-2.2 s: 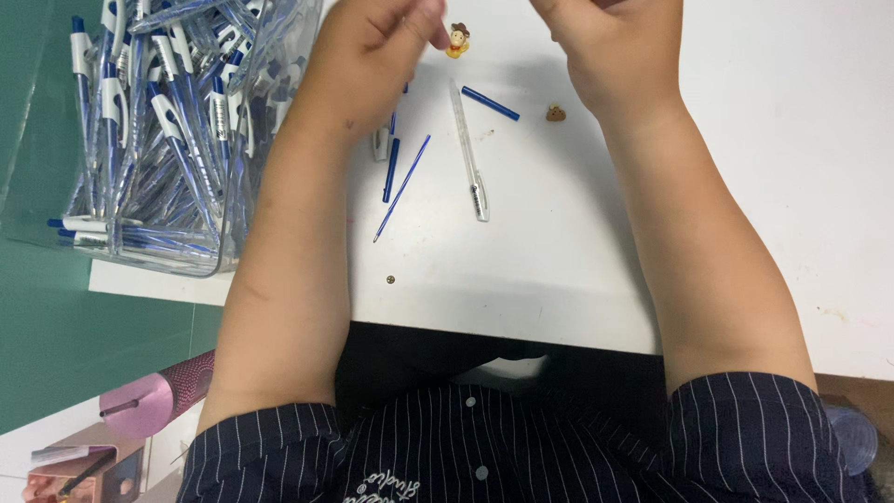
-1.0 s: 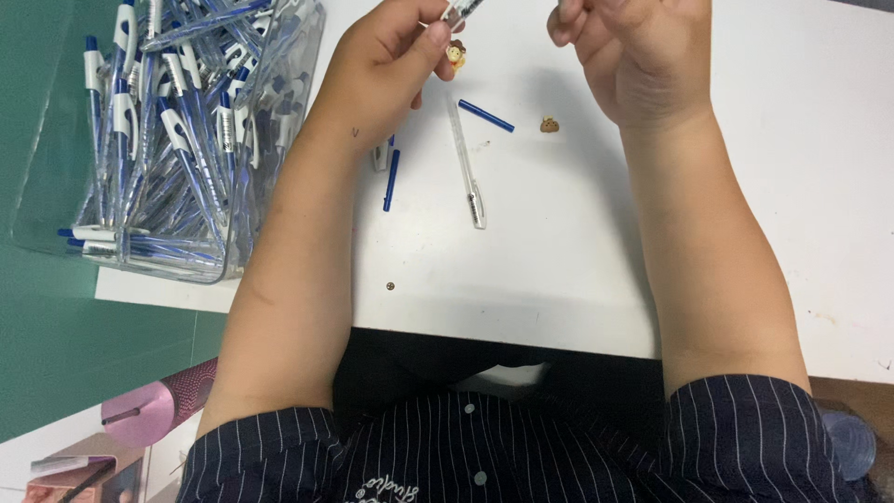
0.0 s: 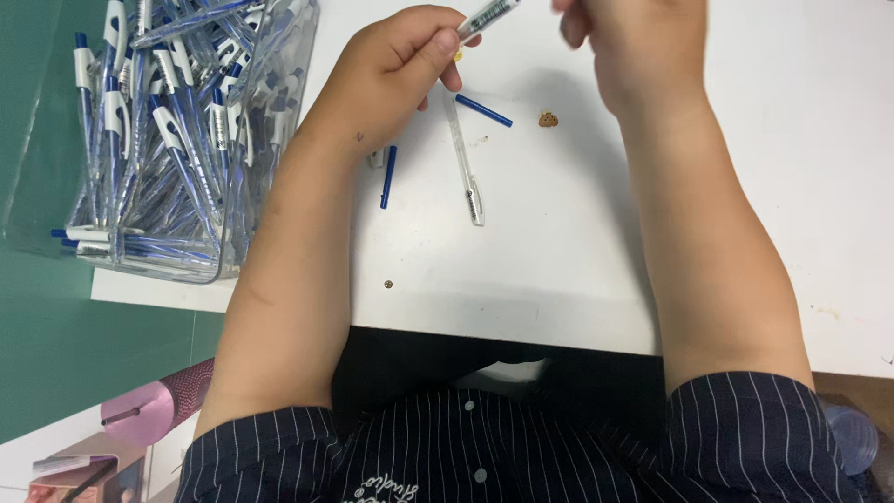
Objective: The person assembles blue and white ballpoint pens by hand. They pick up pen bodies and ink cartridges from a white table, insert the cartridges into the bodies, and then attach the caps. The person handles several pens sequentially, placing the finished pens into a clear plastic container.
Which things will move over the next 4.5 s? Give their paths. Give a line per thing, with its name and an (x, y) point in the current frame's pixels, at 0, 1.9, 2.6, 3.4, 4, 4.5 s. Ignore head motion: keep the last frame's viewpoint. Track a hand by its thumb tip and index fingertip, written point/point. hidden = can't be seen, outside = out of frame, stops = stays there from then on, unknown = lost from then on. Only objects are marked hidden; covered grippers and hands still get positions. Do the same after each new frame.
clear pen body with white clip: (478, 22) (456, 13) (460, 17) (469, 25) (471, 21) (453, 19)
left hand: (449, 41)/(469, 47) (434, 30)/(442, 36) (443, 36)/(450, 22) (450, 52)/(450, 49) (449, 49)/(449, 42) (443, 42)/(451, 35)
right hand: outside outside/(541, 6) outside/(561, 21) (533, 6)/(521, 18) outside/(527, 7) (515, 7)/(496, 25)

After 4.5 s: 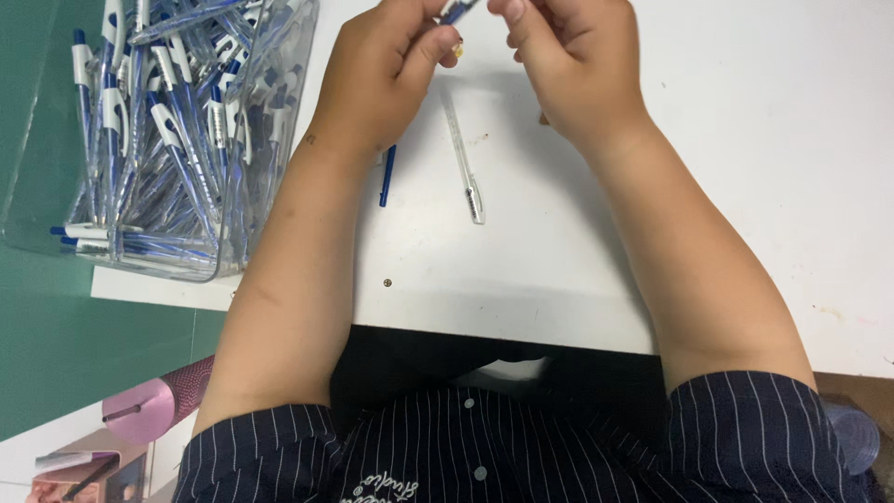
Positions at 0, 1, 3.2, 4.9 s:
clear pen body with white clip: (464, 156) (464, 156) hidden (427, 3)
thin blue ink cartridge: hidden (388, 81) (407, 87) hidden
left hand: (442, 36)/(450, 29) (150, 36)/(135, 60) outside/(325, 26) (425, 19)/(412, 32)
right hand: (515, 0)/(496, 19) (505, 38)/(485, 6) (431, 118)/(402, 142) outside/(518, 24)

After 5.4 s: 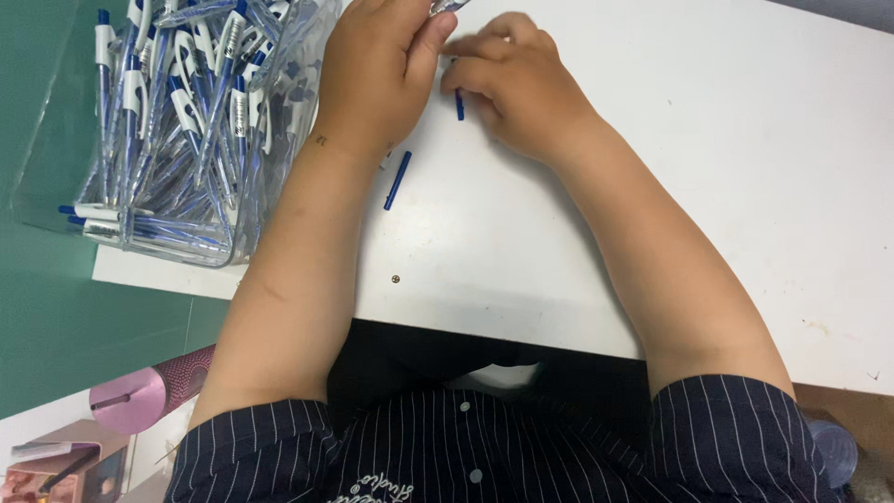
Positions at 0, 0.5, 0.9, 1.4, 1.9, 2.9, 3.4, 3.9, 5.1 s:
clear pen body with white clip: (441, 7) (437, 6) (457, 21) (466, 53) (474, 39) (469, 36) (487, 29) (502, 47) (497, 50)
blue pen cap tube: (458, 98) (494, 29) (504, 24) (519, 17) (537, 9) hidden hidden hidden hidden
left hand: (442, 17)/(415, 42) (440, 20)/(425, 36) (452, 33)/(450, 33) (466, 61)/(473, 60) (468, 53)/(479, 55) (471, 48)/(489, 11) (474, 47)/(484, 38) (481, 69)/(498, 80) (491, 80)/(495, 53)
right hand: (486, 90)/(447, 90) (517, 34)/(498, 35) outside/(588, 24) (528, 22)/(521, 38) outside/(549, 4) unknown

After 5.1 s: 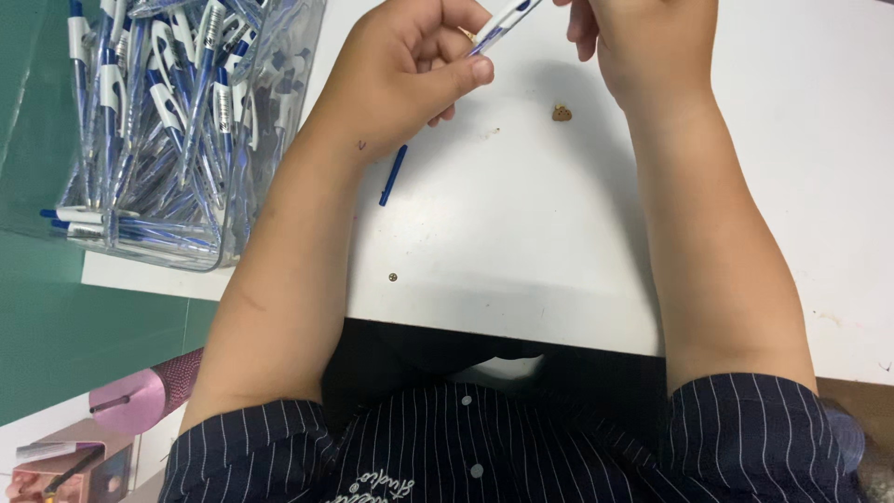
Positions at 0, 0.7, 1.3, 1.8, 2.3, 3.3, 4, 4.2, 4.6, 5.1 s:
left hand: (485, 67)/(489, 36) (485, 61)/(479, 26) (494, 69)/(487, 45) (487, 56)/(478, 26) (485, 59)/(477, 44) (488, 63)/(482, 45) (480, 59)/(480, 49) (481, 66)/(476, 53) (486, 67)/(490, 56) (486, 68)/(490, 56)

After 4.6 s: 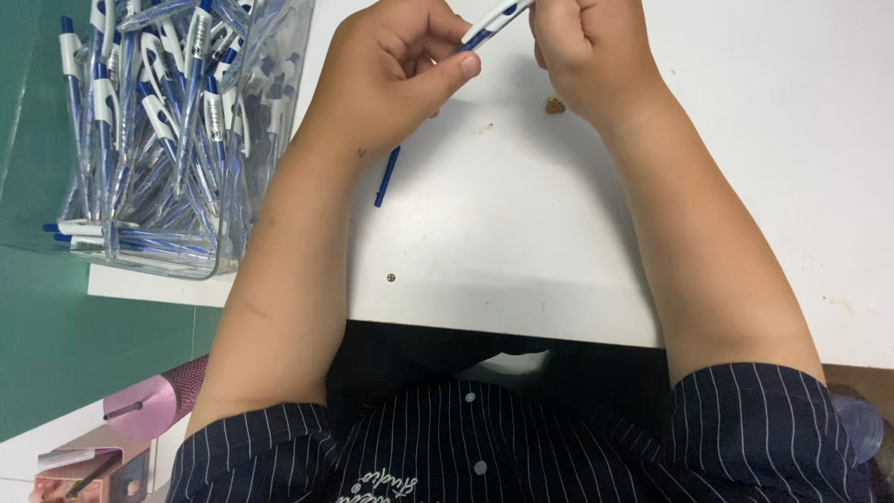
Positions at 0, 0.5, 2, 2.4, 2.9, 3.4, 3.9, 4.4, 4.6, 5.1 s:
clear pen body with white clip: hidden hidden (367, 73) (406, 119) (512, 61) (499, 71) (497, 77) (502, 79) stops
blue pen cap tube: (387, 176) (387, 176) (382, 183) (438, 105) (605, 60) (595, 56) (588, 63) (575, 63) hidden hidden
left hand: (471, 63)/(474, 52) (471, 64)/(474, 52) (339, 127)/(370, 121) (388, 118)/(401, 107) (500, 72)/(507, 58) (490, 82)/(497, 67) (491, 90)/(498, 78) (497, 93)/(505, 71) (501, 95)/(512, 82) (504, 95)/(513, 81)
right hand: (553, 0)/(571, 50) outside/(580, 23) (412, 165)/(386, 171) (467, 104)/(446, 98) (609, 62)/(623, 41) (599, 58)/(599, 52) (591, 62)/(589, 60) (596, 53)/(590, 55) (580, 66)/(574, 64) (576, 64)/(567, 70)

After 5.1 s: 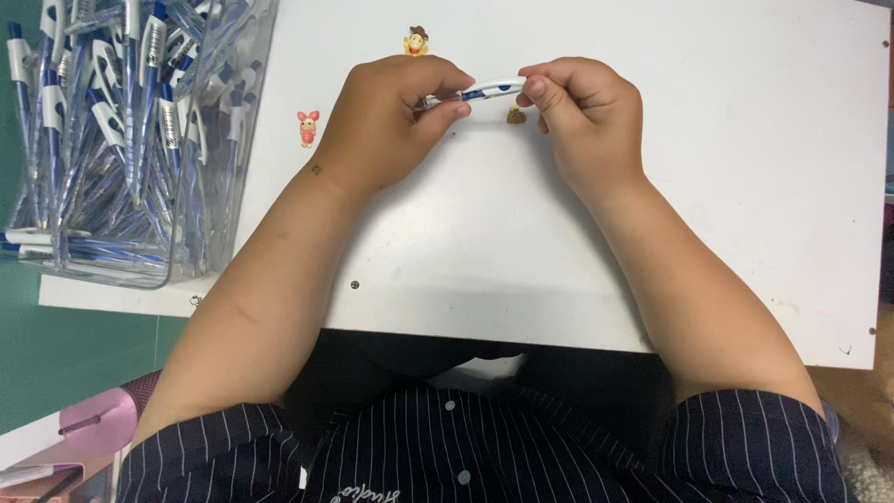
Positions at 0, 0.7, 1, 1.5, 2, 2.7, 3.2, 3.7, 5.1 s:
assembled blue and white pen: hidden hidden hidden hidden hidden hidden hidden (121, 60) outside
left hand: (463, 105)/(471, 92) (11, 40)/outside (73, 26)/outside outside outside (140, 29)/outside (167, 49)/outside (142, 22)/(102, 5) outside
right hand: (532, 76)/(524, 81) (558, 68)/(541, 56) (556, 68)/(543, 55) (531, 108)/(526, 81) (527, 104)/(514, 99) (558, 94)/(544, 80) (565, 78)/(553, 67) (557, 78)/(541, 70) (549, 84)/(536, 70)

